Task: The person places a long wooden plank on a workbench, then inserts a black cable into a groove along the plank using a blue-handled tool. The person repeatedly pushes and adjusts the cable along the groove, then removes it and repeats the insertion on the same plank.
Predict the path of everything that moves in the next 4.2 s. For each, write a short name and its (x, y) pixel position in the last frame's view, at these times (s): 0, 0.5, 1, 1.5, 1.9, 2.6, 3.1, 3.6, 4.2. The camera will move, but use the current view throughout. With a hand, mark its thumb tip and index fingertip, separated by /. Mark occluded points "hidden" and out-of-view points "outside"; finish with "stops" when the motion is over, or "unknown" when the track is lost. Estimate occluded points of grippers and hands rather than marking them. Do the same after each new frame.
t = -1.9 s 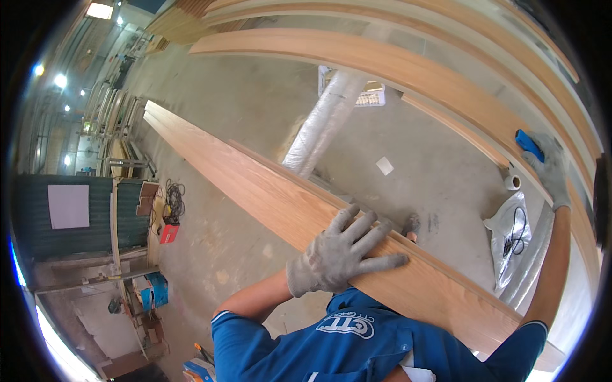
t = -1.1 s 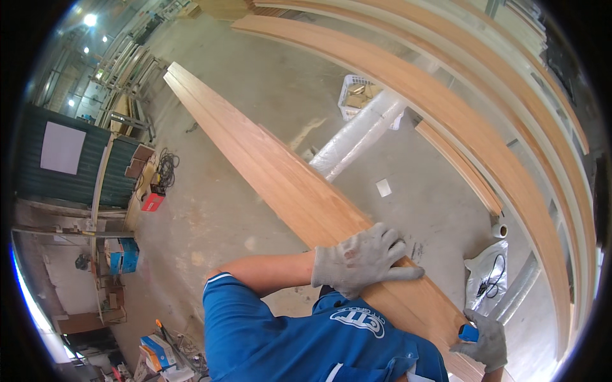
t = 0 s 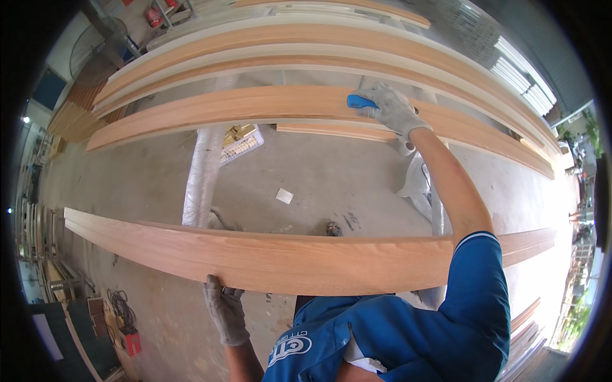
long wooden plank: (292, 265) (270, 267) (256, 249) (250, 249) (260, 299) outside outside (350, 381) (367, 274)
blue utility knife: (363, 102) (379, 109) stops
left hand: (208, 279)/(211, 268) (214, 274)/(215, 270) (212, 276)/(216, 264) (207, 269)/(218, 252) (203, 312)/(198, 286) unknown
right hand: (357, 115)/(357, 93) (377, 237)/(363, 199) (375, 261)/(372, 224) (376, 277)/(374, 240) (376, 327)/(383, 287) outside unknown

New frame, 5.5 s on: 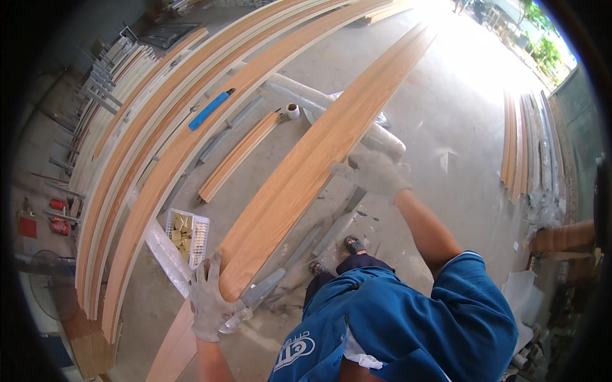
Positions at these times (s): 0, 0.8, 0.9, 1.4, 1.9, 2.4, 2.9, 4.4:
long wooden plank: (301, 177) (293, 185) (293, 187) (297, 185) (234, 165) stops
black rubber cable strip: hidden hidden hidden hidden (347, 105) (347, 105) (349, 110) (443, 38)
left hand: (243, 300)/(217, 253) (247, 294)/(218, 253) (248, 295)/(216, 254) (243, 293)/(215, 254) (416, 194)/(410, 171) (401, 147)/(393, 147) (366, 132)/(356, 132) (474, 28)/(469, 29)
right hand: (324, 169)/(341, 160) (316, 205)/(276, 170) (318, 205)/(278, 170) (314, 203)/(275, 169) (420, 153)/(421, 148) (470, 253)/(470, 258) (460, 240)/(460, 244) (461, 12)/(455, 16)

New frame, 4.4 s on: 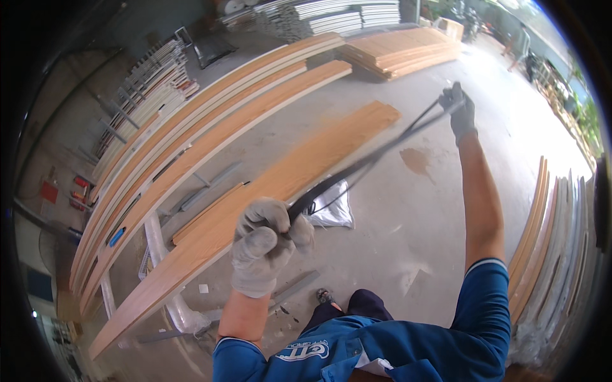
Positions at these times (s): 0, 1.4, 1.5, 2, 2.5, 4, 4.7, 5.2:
long wooden plank: (225, 224) (225, 224) (225, 224) (225, 224) (225, 224) (225, 224) (100, 348) (97, 350)
blue utility knife: (117, 236) (117, 236) (117, 236) (131, 219) (70, 255) (80, 348) (91, 345) (90, 344)
black rubber cable strip: (363, 164) (104, 377) (112, 365) (92, 358) (94, 365) (86, 353) (93, 348) (93, 348)
left hand: (260, 241)/(280, 225) outside outside outside (99, 380)/(98, 378) (81, 354)/(80, 353) (93, 351)/(93, 348) (93, 351)/(93, 348)
right hand: (456, 83)/(445, 91) (79, 309)/(75, 300) (103, 300)/(103, 290) (131, 221)/(129, 209) (75, 263)/(78, 257) (83, 355)/(84, 351) (92, 349)/(92, 346) (92, 349)/(92, 346)

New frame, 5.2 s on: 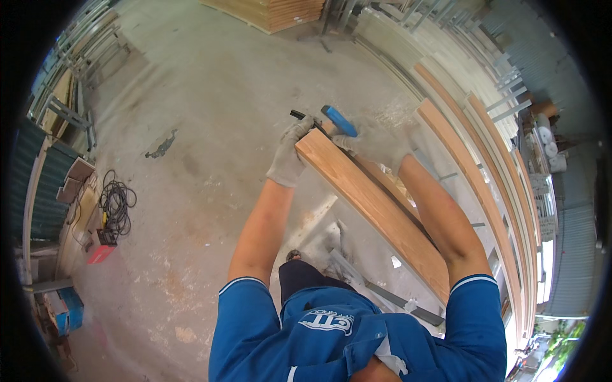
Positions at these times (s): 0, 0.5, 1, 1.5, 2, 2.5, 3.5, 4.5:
long wooden plank: (421, 253) (427, 264) (429, 265) (428, 265) (428, 269) (435, 268) (442, 281) (448, 293)
blue utility knife: (339, 121) (336, 120) (355, 133) (353, 132) (340, 129) (369, 158) (384, 173) (471, 286)
black rubber cable strip: (397, 203) (404, 209) (407, 211) (406, 211) (409, 214) (415, 223) (426, 255) (426, 255)
left hand: (303, 118)/(315, 120) (305, 116)/(316, 119) (304, 117)/(316, 122) (301, 116)/(313, 122) (298, 117)/(308, 122) (295, 116)/(305, 121) (357, 195)/(346, 183) (358, 192)/(345, 184)
right hand: (337, 140)/(335, 129) (332, 132)/(331, 124) (351, 139)/(351, 122) (353, 135)/(350, 121) (338, 133)/(332, 123) (361, 160)/(357, 146) (370, 170)/(366, 156) (452, 268)/(452, 256)

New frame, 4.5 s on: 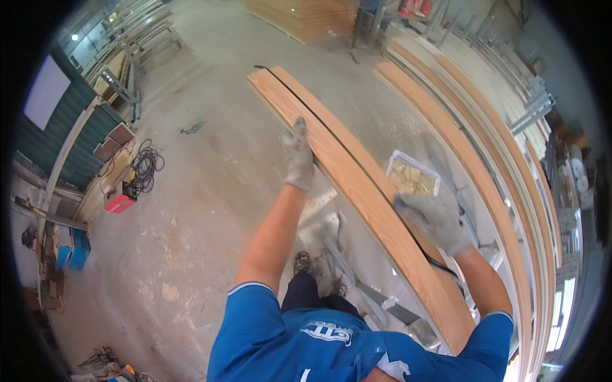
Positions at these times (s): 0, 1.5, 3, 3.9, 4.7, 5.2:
long wooden plank: (421, 272) (425, 288) (462, 348) stops
blue utility knife: (405, 204) (363, 159) (518, 360) (528, 322) (489, 375) (499, 363)
black rubber cable strip: (426, 254) (426, 254) (473, 285) (448, 285) (441, 287) (439, 290)
left hand: (298, 118)/(300, 124) (298, 124)/(300, 124) (489, 340)/(493, 329) (486, 357)/(486, 354) (487, 361)/(485, 357) (479, 359)/(482, 356)
right hand: (406, 213)/(405, 196) (365, 163)/(359, 153) (515, 362)/(523, 354) (521, 331)/(533, 309) (494, 371)/(497, 370) (492, 366)/(496, 359)

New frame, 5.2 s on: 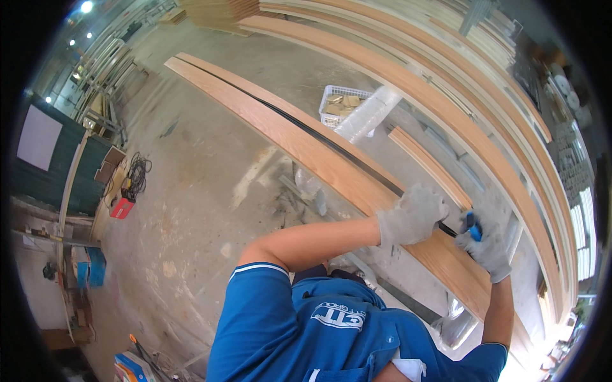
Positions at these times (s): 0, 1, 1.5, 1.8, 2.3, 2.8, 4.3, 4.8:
long wooden plank: (387, 208) (387, 208) (387, 208) (387, 208) (387, 208) (416, 239) (408, 221) (408, 221)
blue utility knife: (473, 227) (269, 95) (374, 168) (293, 112) (443, 191) (517, 310) (357, 148) (471, 249)
black rubber cable strip: (392, 187) (382, 181) (393, 199) (394, 201) (394, 198) (479, 251) (430, 225) (450, 246)
left hand: (433, 226)/(434, 219) (451, 222)/(468, 221) (447, 239)/(451, 234) (446, 241)/(448, 238) (433, 229)/(442, 221) (431, 213)/(434, 206) (491, 287)/(499, 273) (483, 281)/(486, 278)
right hand: (461, 233)/(465, 220) (267, 99)/(274, 94) (369, 172)/(365, 160) (296, 119)/(295, 113) (438, 205)/(430, 193) (517, 307)/(522, 299) (363, 156)/(362, 148) (469, 252)/(468, 241)

